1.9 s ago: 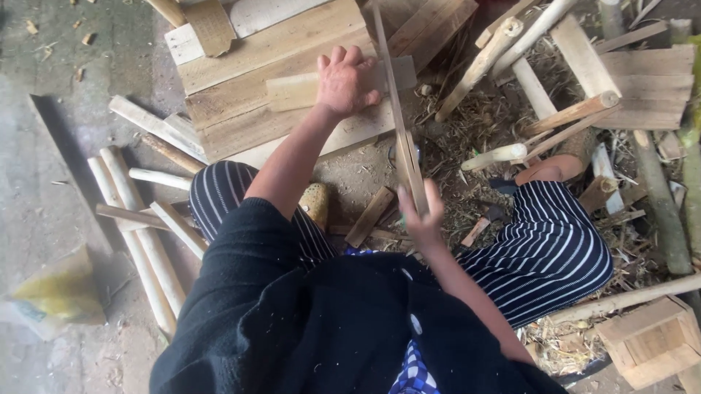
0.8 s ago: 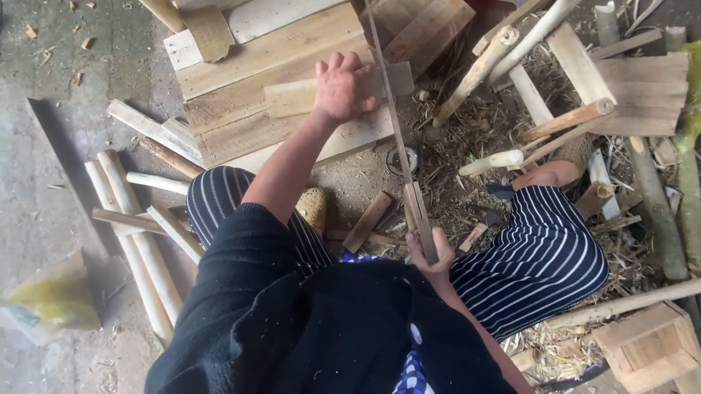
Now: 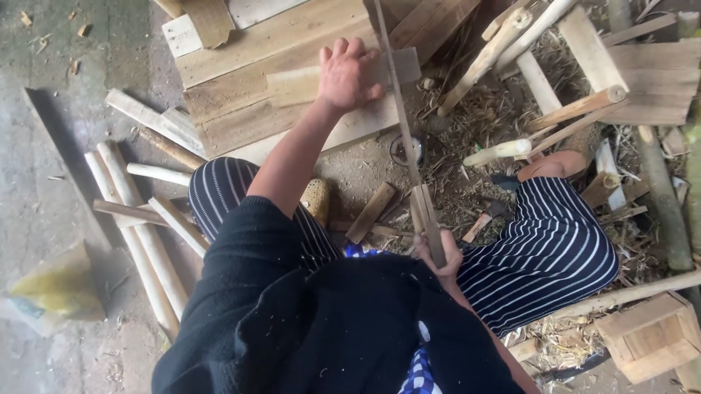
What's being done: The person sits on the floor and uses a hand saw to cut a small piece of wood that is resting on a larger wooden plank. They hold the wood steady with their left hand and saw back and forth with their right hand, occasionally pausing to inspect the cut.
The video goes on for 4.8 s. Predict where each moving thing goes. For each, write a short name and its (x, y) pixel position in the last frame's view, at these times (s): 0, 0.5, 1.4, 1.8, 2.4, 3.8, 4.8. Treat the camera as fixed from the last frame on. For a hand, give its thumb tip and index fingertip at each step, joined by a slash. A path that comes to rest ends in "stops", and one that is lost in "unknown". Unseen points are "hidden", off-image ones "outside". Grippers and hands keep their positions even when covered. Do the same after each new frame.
hand saw with wooden handle: (410, 151) (404, 121) (481, 109) (473, 140) (462, 138) (462, 103) (406, 100)
small flat wooden slat: (343, 77) (342, 78) (344, 77) (339, 70) (409, 109) (344, 80) (343, 78)
left hand: (379, 87)/(376, 56) (381, 86)/(374, 58) (378, 85)/(372, 53) (371, 75)/(367, 47) (426, 86)/(447, 101) (385, 93)/(379, 56) (377, 90)/(376, 51)
right hand: (418, 237)/(427, 233) (409, 192)/(411, 189) (483, 200)/(488, 195) (492, 198)/(487, 205) (485, 195)/(483, 215) (473, 191)/(465, 194) (421, 177)/(419, 176)

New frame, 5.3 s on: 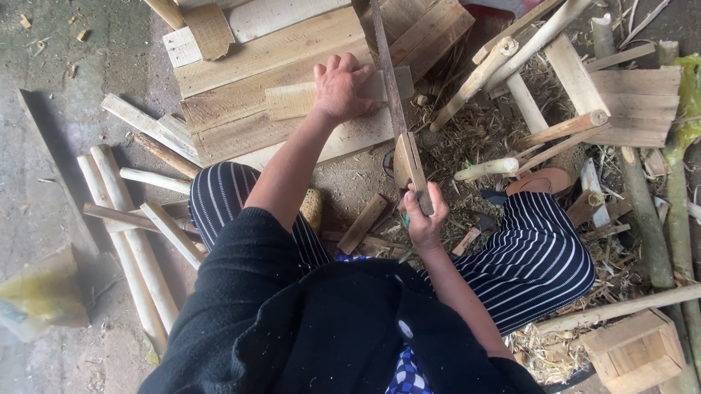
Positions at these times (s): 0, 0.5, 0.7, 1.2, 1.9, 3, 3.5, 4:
hand saw with wooden handle: (398, 118) (397, 118) (397, 124) (394, 113) (403, 151) (395, 104) (396, 103) (408, 114)
right hand: (410, 193)/(409, 191) (408, 192)/(407, 191) (407, 202)/(406, 202) (396, 180)/(400, 185) (410, 236)/(416, 241) (398, 169)/(404, 175) (398, 167)/(404, 174) (422, 187)/(421, 192)

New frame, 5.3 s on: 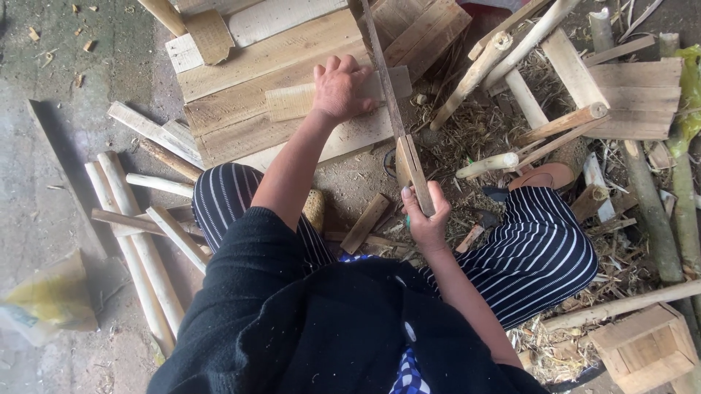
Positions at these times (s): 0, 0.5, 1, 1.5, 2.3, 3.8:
hand saw with wooden handle: (396, 119) (400, 129) (405, 151) (402, 131) (410, 164) (458, 140)
small flat wooden slat: (337, 93) (339, 93) (341, 92) (343, 92) (342, 92) (380, 117)
left hand: (372, 105)/(370, 71) (371, 103)/(372, 72) (370, 101)/(373, 74) (375, 104)/(374, 73) (368, 93)/(373, 72) (416, 123)/(416, 96)
right hand: (406, 190)/(411, 196) (408, 205)/(410, 207) (417, 238)/(421, 237) (410, 208)/(411, 210) (420, 249)/(426, 256) (469, 206)/(467, 212)

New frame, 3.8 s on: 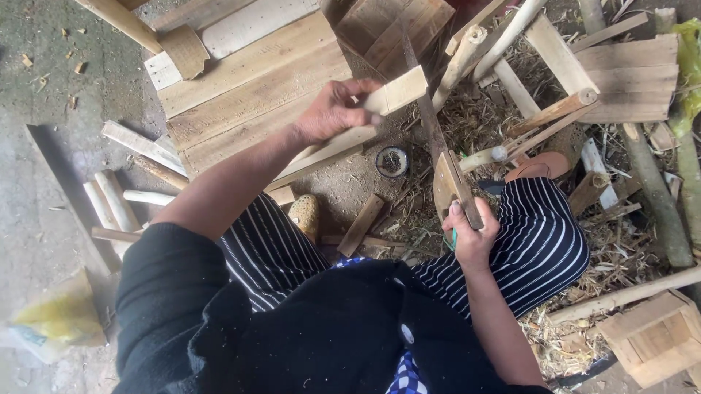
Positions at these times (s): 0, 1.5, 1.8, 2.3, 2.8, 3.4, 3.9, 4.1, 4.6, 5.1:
hand saw with wooden handle: (436, 137) (430, 137) (427, 135) (402, 116) (372, 115) (370, 122) (382, 154) (383, 155) (381, 154) (368, 119)
small flat wooden slat: (353, 120) (347, 118) (319, 105) (316, 100) stops
left hand: (388, 124)/(388, 97) (358, 88)/(374, 96) (354, 102)/(349, 80) (351, 109)/(347, 71) (358, 109)/(350, 76) (350, 105)/(350, 76) (344, 96)/(348, 83) (343, 94)/(347, 81) (353, 103)/(350, 78) (355, 110)/(353, 74)
right hand: (451, 204)/(450, 209) (455, 203)/(451, 206) (450, 203)/(449, 208) (418, 198)/(417, 198) (392, 191)/(393, 191) (387, 197)/(390, 196) (395, 242)/(400, 241) (396, 238)/(402, 238) (391, 242)/(399, 247) (372, 180)/(379, 181)

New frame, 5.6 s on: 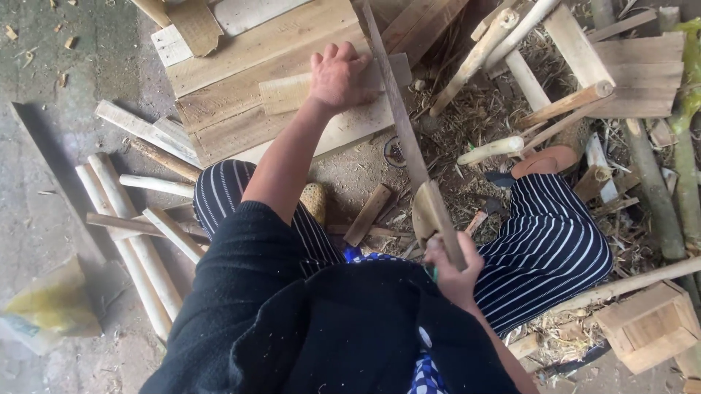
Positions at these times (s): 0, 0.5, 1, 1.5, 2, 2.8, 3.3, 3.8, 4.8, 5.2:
hand saw with wooden handle: (411, 149) (404, 121) (397, 118) (394, 115) (405, 155) (406, 156) (393, 98) (404, 156) (393, 100) (401, 151)
right hand: (433, 241)/(432, 238) (416, 200)/(419, 199) (408, 196)/(413, 194) (403, 187)/(407, 192) (419, 248)/(425, 248) (418, 247)/(423, 240) (397, 163)/(399, 163) (415, 245)/(419, 245) (400, 158)/(402, 163) (411, 237)/(420, 239)

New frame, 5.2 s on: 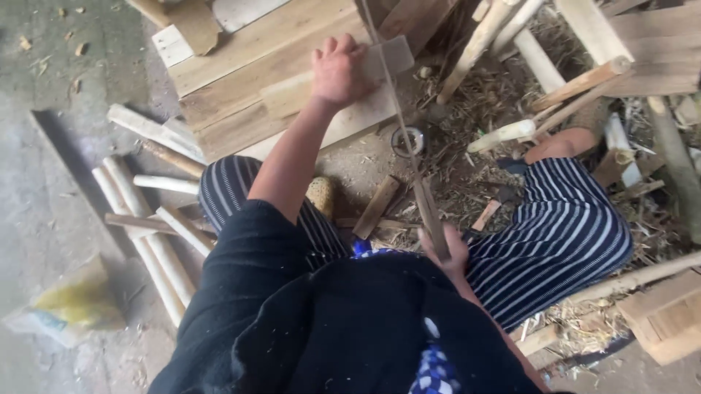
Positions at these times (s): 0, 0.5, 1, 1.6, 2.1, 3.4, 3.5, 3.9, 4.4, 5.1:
hand saw with wooden handle: (409, 144) (416, 87) (514, 120) (477, 115) (417, 109) (414, 149) (414, 148) (399, 100) (408, 120) (410, 138)
left hand: (373, 82)/(370, 53) (389, 84)/(365, 55) (385, 76)/(371, 42) (367, 84)/(360, 40) (372, 86)/(361, 49) (380, 90)/(370, 57) (378, 93)/(370, 54) (376, 91)/(371, 54) stops
right hand: (421, 232)/(431, 233) (419, 151)/(423, 151) (518, 207)/(521, 203) (489, 196)/(490, 193) (436, 189)/(437, 187) (432, 241)/(439, 239) (430, 238)/(439, 238) (408, 164)/(415, 171) (420, 195)/(422, 199) (425, 224)/(433, 230)

